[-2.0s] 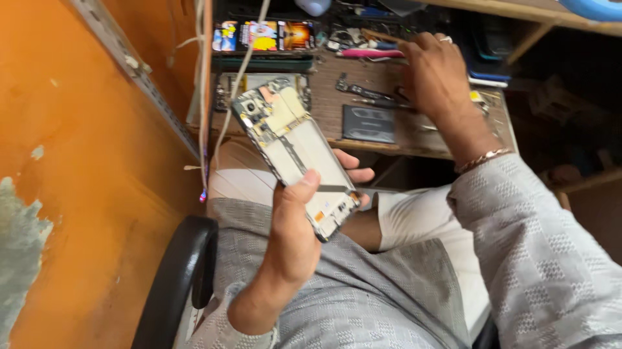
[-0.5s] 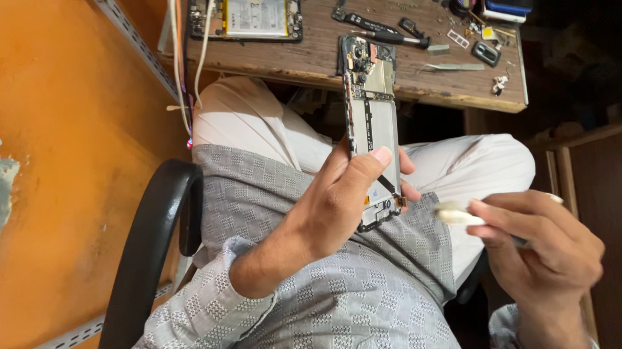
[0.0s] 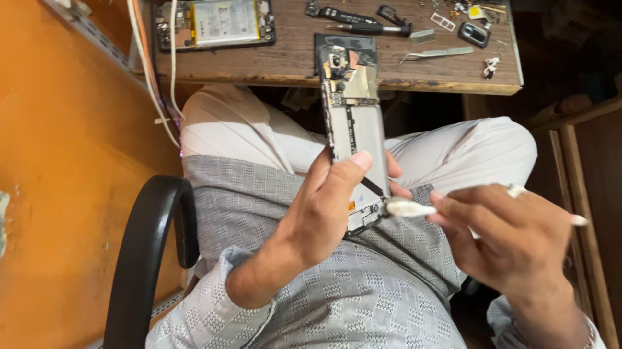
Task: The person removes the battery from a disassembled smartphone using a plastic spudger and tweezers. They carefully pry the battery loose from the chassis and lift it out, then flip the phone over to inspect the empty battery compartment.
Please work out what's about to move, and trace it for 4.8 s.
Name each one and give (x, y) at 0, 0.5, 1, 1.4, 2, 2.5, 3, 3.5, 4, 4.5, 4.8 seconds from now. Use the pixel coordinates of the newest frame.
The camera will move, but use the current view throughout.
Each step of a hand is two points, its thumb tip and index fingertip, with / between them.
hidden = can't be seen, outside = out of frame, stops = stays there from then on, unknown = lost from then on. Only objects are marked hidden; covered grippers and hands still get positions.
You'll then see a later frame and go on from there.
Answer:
opened smartphone with exposed circuit board: (355, 142) (343, 129) (334, 133) (323, 136) (331, 136) (321, 122) (315, 122) (305, 110) (359, 138) (384, 149) (380, 148)
pink and white toothbrush: (476, 214) (456, 242) (446, 238) (451, 243) (456, 247) (506, 189) outside outside stops
left hand: (360, 152)/(392, 170) (350, 149)/(395, 147) (353, 168)/(399, 146) (341, 172)/(382, 141) (342, 160)/(388, 143) (329, 140)/(379, 134) (316, 136)/(373, 131) (305, 129)/(350, 101) (354, 173)/(392, 165) (389, 188)/(426, 188) (383, 188)/(417, 176)
right hand: (438, 212)/(445, 203) (419, 224)/(419, 210) (412, 214)/(420, 203) (414, 212)/(423, 203) (427, 222)/(437, 219) (473, 153)/(479, 156) outside (404, 37)/(401, 37) (435, 217)/(401, 212) (421, 230)/(408, 224) (431, 231)/(406, 208)

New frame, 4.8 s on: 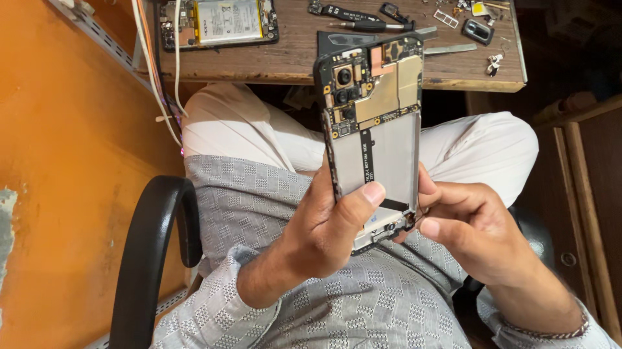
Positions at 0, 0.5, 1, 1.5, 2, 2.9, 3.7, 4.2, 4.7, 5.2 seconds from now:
opened smartphone with exposed circuit board: (374, 143) (390, 145) (380, 145) (434, 188) (440, 190) (440, 200) (446, 206) (440, 201) (457, 211) (454, 213)
left hand: (375, 183)/(410, 171) (379, 198)/(410, 179) (370, 192)/(412, 185) (419, 221)/(429, 209) (427, 228)/(438, 222) (428, 231)/(433, 224) (431, 235)/(433, 239) (418, 228)/(417, 229) (440, 241)/(459, 248) (445, 240)/(453, 242)
right hand: (427, 227)/(402, 205) (419, 220)/(408, 192) (416, 221)/(403, 195) (436, 189)/(464, 176) (441, 188)/(462, 177) (432, 207)/(453, 199) (446, 224)/(458, 204) (442, 219)/(454, 205) (485, 195)/(466, 134) (467, 192)/(452, 184)

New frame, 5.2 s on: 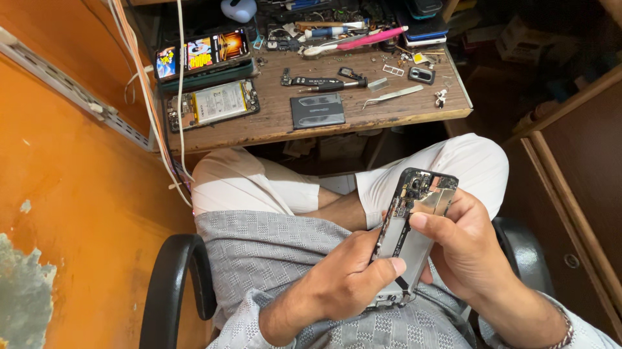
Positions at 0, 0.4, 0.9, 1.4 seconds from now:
opened smartphone with exposed circuit board: (410, 238) (400, 236) (274, 177) (282, 188)
left hand: (399, 263)/(413, 264) (392, 259)/(408, 263) (271, 194)/(308, 185) (280, 207)/(306, 179)
right hand: (419, 217)/(409, 212) (407, 210)/(399, 203) (329, 124)/(328, 100) (331, 140)/(321, 104)

